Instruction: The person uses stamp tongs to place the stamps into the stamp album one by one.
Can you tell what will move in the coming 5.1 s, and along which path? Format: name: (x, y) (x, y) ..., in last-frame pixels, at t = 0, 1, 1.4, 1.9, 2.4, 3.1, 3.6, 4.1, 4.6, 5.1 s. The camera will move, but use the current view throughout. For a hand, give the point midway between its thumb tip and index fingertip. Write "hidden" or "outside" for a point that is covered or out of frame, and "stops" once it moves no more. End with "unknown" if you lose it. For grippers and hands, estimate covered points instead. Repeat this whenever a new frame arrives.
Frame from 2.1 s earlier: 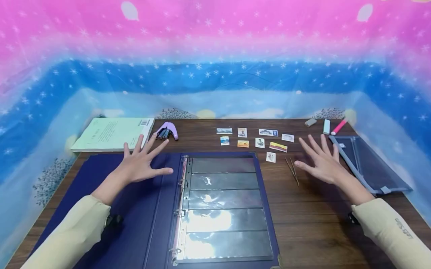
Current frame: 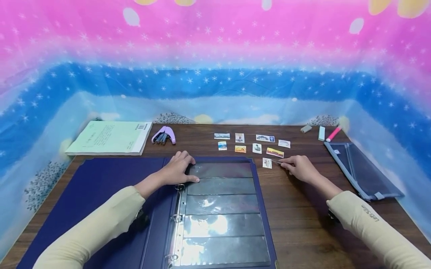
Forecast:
metal stamp tongs: (280, 164) (278, 163) (281, 167) (277, 165) (274, 164) (267, 154) (247, 151) (232, 153) (225, 154) (221, 156)
white stamp with pale illustration: (267, 163) (265, 163) (265, 164) (262, 163) (260, 163) (254, 153) (233, 150) (218, 150) (213, 155) (208, 156)
right hand: (274, 161) (271, 162) (275, 167) (270, 164) (266, 162) (261, 153) (241, 151) (225, 151) (219, 153) (214, 156)

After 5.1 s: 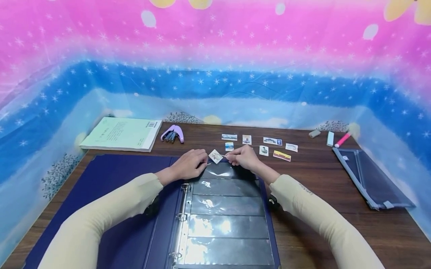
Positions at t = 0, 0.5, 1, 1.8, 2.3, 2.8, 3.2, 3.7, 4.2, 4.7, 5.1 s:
metal stamp tongs: (228, 156) (223, 162) (222, 160) (222, 163) (222, 164) (221, 167) (223, 162) (218, 167) (217, 168) (218, 166) (234, 152)
white stamp with pale illustration: (215, 156) (212, 163) (211, 161) (212, 169) (211, 170) (209, 172) (211, 164) (205, 170) stops
right hand: (222, 156) (218, 160) (216, 159) (218, 161) (218, 163) (217, 165) (219, 161) (214, 165) (213, 166) (216, 162) (230, 150)

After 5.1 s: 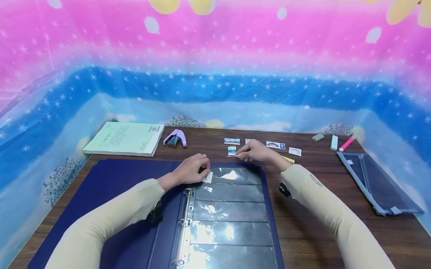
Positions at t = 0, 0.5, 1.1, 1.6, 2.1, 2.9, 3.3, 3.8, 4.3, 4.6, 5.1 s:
metal stamp tongs: (237, 155) (247, 147) (244, 148) (242, 146) (232, 157) (231, 166) stops
blue and white stamp: (232, 150) (232, 150) (232, 150) (230, 149) (219, 160) (219, 170) (219, 172) (218, 175) stops
right hand: (233, 154) (242, 146) (238, 147) (236, 146) (227, 156) (227, 164) stops

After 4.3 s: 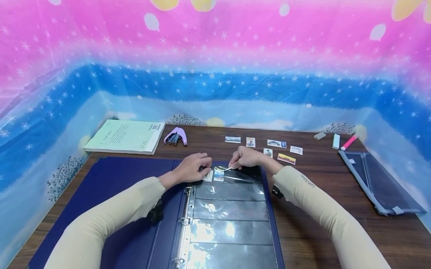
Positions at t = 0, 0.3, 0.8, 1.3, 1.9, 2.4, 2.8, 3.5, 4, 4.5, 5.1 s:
metal stamp tongs: (230, 168) (229, 168) (228, 166) (247, 146) (263, 150) (264, 154) (263, 153) (249, 158) (246, 166) (247, 166) (247, 171)
small orange stamp: (251, 154) (251, 154) (251, 154) (251, 154) (251, 154) (251, 154) (251, 153) (234, 160) (233, 171) (235, 173) (235, 178)
right hand: (226, 165) (226, 165) (226, 164) (243, 146) (259, 149) (258, 152) (259, 150) (244, 156) (242, 164) stops

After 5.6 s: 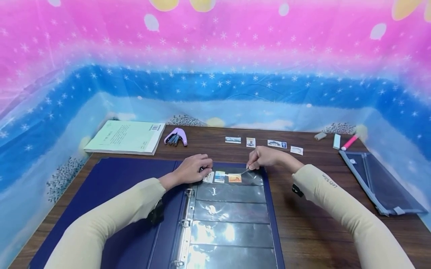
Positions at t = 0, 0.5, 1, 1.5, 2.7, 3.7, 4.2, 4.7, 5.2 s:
metal stamp tongs: (247, 170) (254, 157) (277, 148) (282, 152) (262, 140) (259, 154) (261, 164) (264, 162) (263, 166)
beige portrait stamp: (251, 143) (251, 143) (251, 143) (251, 143) (251, 143) (245, 158) (247, 167) (248, 165) (249, 173)
right hand: (243, 167) (250, 155) (271, 147) (276, 149) (257, 140) (255, 153) (256, 161) stops

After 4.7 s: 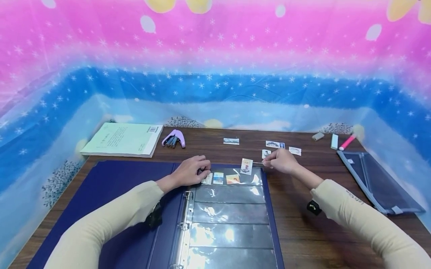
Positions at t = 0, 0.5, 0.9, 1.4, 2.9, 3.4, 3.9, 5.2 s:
metal stamp tongs: (262, 163) (262, 167) (262, 168) (260, 168) (280, 151) (293, 154) (306, 156) (308, 154)
beige portrait stamp: (246, 167) (248, 174) (249, 176) stops
left hand: (205, 170) (205, 170) (205, 170) (206, 170) (209, 174) (209, 189) stops
right hand: (257, 161) (257, 164) (257, 164) (255, 165) (275, 151) (287, 154) (299, 154) (301, 152)

